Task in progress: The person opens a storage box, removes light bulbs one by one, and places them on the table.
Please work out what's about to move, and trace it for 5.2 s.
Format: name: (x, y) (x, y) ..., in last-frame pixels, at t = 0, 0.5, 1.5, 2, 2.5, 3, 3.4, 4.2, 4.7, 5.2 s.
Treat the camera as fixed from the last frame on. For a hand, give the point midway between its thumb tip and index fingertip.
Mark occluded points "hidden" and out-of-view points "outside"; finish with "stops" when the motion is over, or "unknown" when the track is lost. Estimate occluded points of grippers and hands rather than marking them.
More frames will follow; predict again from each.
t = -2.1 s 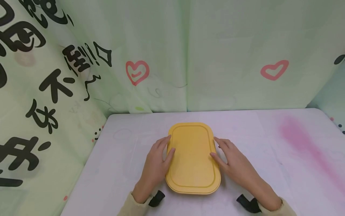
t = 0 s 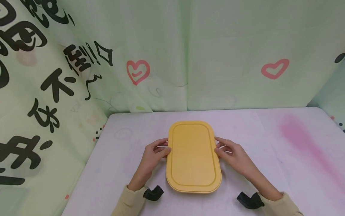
yellow plastic box lid: (193, 155) (193, 154) (187, 153) (181, 152) (174, 151) (167, 150) (161, 149) (151, 151) (146, 152) (142, 153)
left hand: (175, 143) (174, 142) (170, 141) (164, 140) (158, 140) (151, 139) (146, 138) (136, 141) (133, 143) (131, 145)
right hand: (218, 143) (218, 142) (213, 141) (206, 141) (200, 140) (193, 139) (187, 138) (175, 139) (171, 141) (166, 142)

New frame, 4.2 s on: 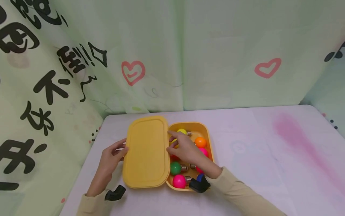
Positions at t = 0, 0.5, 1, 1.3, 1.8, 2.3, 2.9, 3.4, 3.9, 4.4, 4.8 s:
yellow plastic box lid: (147, 151) (142, 153) (139, 154) (136, 155) (134, 156) (135, 158) (135, 160) stops
left hand: (133, 142) (130, 144) (127, 146) (127, 149) (127, 150) (126, 151) (125, 153) (125, 149) (134, 145) (148, 142) (161, 142)
right hand: (172, 139) (167, 141) (162, 142) (159, 146) (157, 149) (158, 153) (157, 156) (152, 149) (158, 145) (171, 142) (182, 141)

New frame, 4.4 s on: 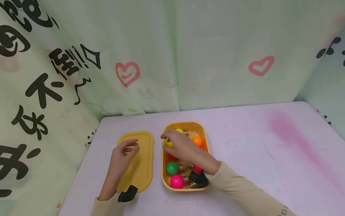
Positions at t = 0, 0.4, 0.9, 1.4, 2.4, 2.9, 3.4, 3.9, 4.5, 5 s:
yellow light bulb: (181, 132) (181, 132) (181, 132) (181, 132) (179, 134) (178, 135) (180, 132) (188, 125) (202, 123) (209, 124)
left hand: (144, 143) (157, 142) (166, 145) (168, 148) stops
right hand: (167, 142) (178, 141) (186, 139) (185, 135) (181, 132) (180, 133) (182, 131) (190, 126) (204, 124) (211, 124)

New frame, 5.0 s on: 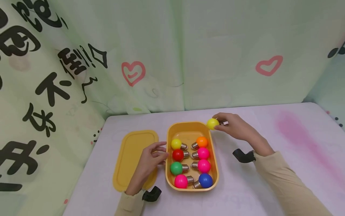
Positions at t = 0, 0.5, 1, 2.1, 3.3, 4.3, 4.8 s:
right hand: (216, 124) (219, 127) (221, 127) (218, 124) (189, 132) (181, 142) (180, 143)

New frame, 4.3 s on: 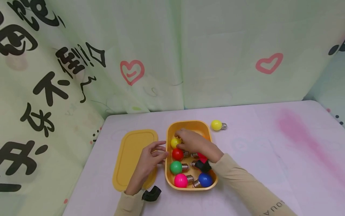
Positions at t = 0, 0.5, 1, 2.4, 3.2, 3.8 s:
yellow light bulb: (177, 143) (176, 143) (178, 141) (195, 131) (208, 128) (217, 127)
right hand: (180, 142) (180, 142) (181, 140) (197, 131) (210, 129) (219, 128)

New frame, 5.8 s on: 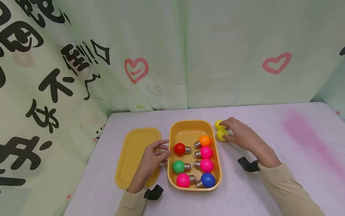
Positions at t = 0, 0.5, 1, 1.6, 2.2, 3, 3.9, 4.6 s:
red light bulb: (182, 149) (182, 149) (182, 149) (182, 149) (181, 151) (180, 148) (197, 139) (212, 136)
right hand: (224, 133) (214, 131) (201, 136) (190, 143) (184, 149) (185, 146) (201, 141) (217, 137)

